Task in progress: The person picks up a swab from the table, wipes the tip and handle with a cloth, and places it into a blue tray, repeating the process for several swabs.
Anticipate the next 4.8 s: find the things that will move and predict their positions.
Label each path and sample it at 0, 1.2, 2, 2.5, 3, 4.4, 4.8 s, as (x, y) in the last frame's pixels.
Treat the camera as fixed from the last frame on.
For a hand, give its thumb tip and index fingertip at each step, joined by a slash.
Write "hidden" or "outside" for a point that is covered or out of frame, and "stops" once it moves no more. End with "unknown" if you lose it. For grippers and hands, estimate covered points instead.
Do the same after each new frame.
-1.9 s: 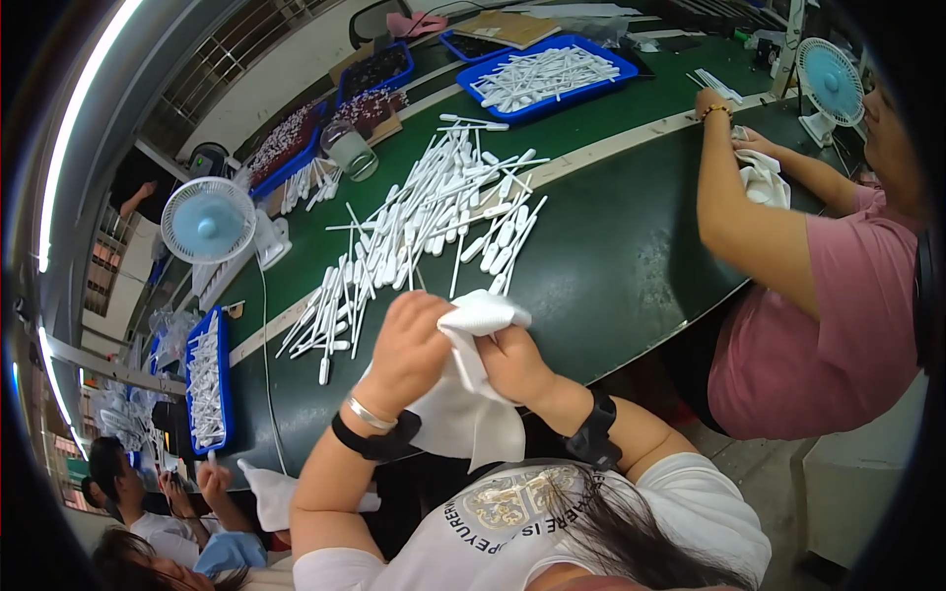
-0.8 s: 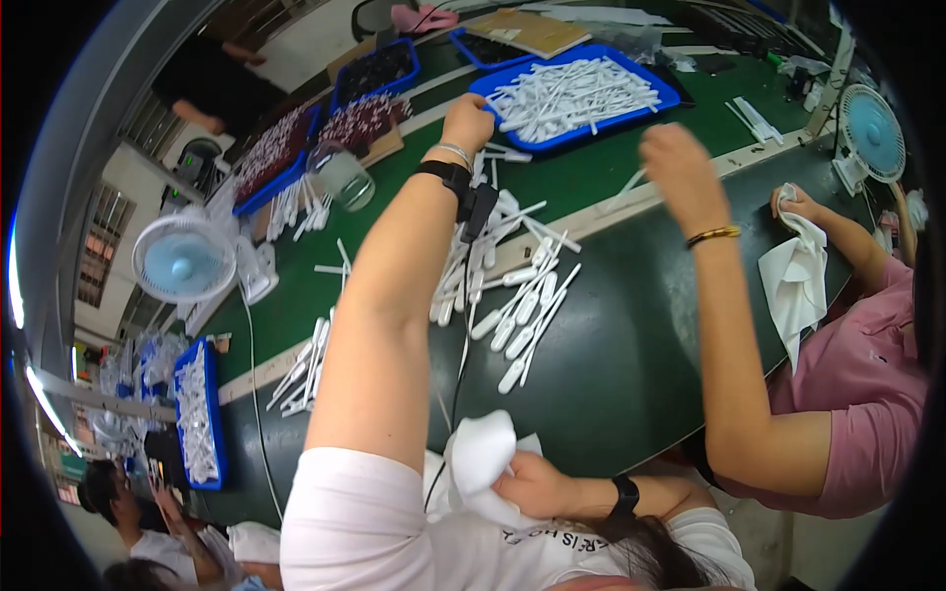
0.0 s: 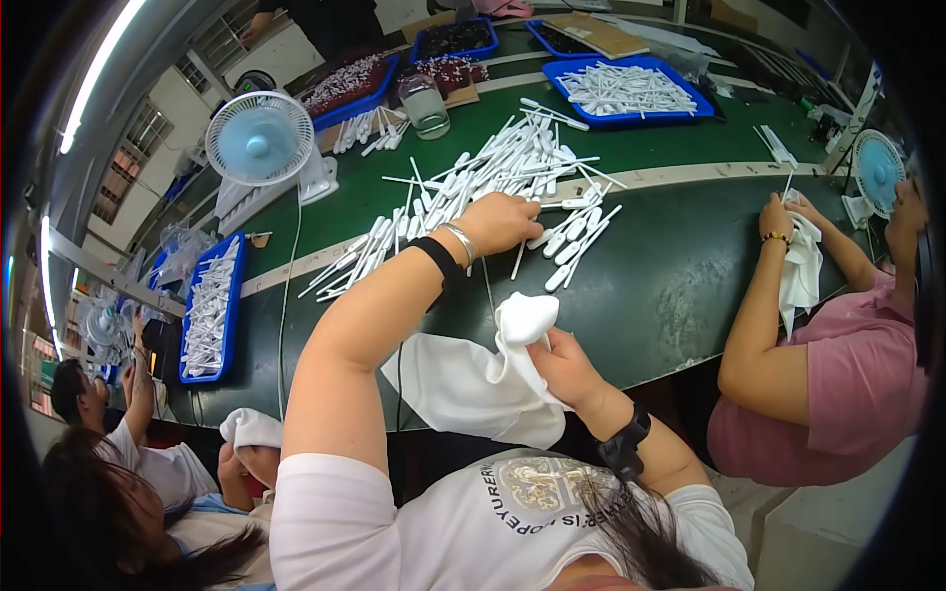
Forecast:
white wiping cloth: (488, 377) (493, 344) (503, 356) (493, 364) (504, 345) (504, 362) (496, 356)
white plastic swab: (559, 205) (510, 381) (500, 349) (537, 341) (506, 368) (499, 353) (519, 330)
left hand: (519, 229)/(529, 232) (517, 391)/(521, 375) (494, 394)/(496, 398) (514, 398)/(513, 390) (481, 400)/(491, 408) (476, 387)/(493, 397) (486, 389)/(503, 397)
right hand: (520, 341)/(504, 330) (553, 355)/(547, 319) (554, 363)/(527, 336) (505, 396)/(507, 352) (553, 337)/(540, 306) (534, 365)/(526, 321) (514, 380)/(508, 336)

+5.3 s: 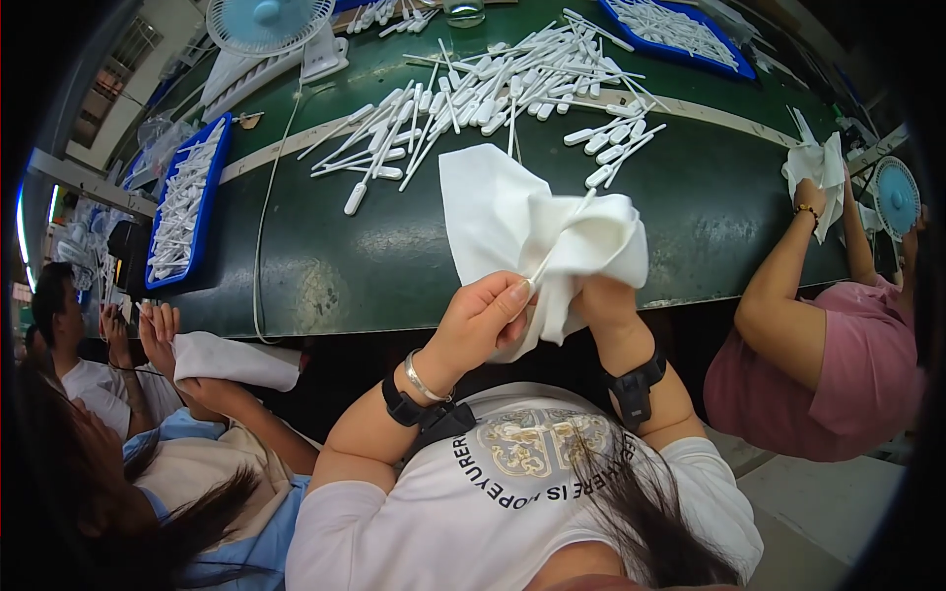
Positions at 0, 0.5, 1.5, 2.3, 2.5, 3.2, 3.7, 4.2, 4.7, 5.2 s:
white wiping cloth: (540, 239) (539, 254) (552, 247) (544, 252) (540, 252) (554, 247) (528, 250) (523, 271) (509, 264) (504, 281)
white plastic swab: (554, 248) (551, 236) (540, 246) (549, 238) (546, 236) (549, 259) (580, 212) (491, 216) (499, 196) (502, 189)
left hand: (517, 284)/(535, 300) (514, 284)/(531, 293) (509, 284)/(528, 301) (513, 287)/(534, 301) (514, 286)/(537, 294) (511, 291)/(533, 304) (533, 280)/(542, 271) (490, 206)/(505, 212) (516, 203)/(517, 209) (522, 192)/(527, 198)
right hand: (563, 252)/(565, 214) (545, 279)/(556, 232) (575, 256)/(586, 222) (544, 287)/(546, 239) (554, 286)/(550, 239) (573, 265)/(573, 223) (531, 286)/(528, 247) (508, 289)/(500, 252) (533, 242)/(533, 209) (549, 238)/(539, 220)

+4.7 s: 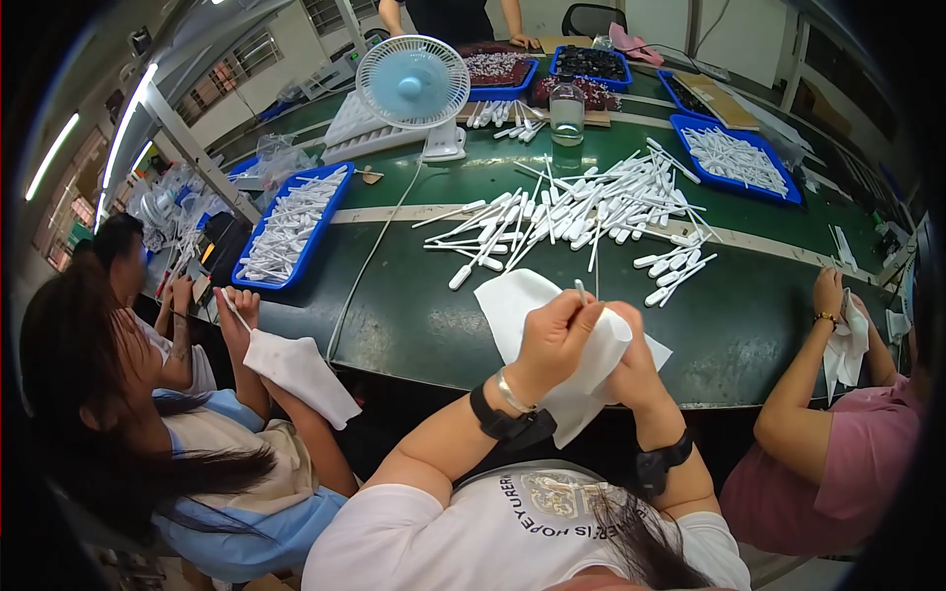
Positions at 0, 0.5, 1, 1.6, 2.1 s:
white wiping cloth: (576, 355) (570, 367) (567, 368) (556, 365) (570, 359)
white plastic swab: (582, 298) (585, 294) (589, 298) (604, 296) (594, 320)
left hand: (594, 306)/(593, 310) (599, 298)/(602, 303) (602, 305)/(604, 307) (616, 319)/(618, 315) (580, 326)/(591, 346)
right hand: (598, 340)/(603, 314) (611, 338)/(605, 324) (625, 327)/(607, 323) (630, 315)/(614, 310) (658, 311)/(643, 301)

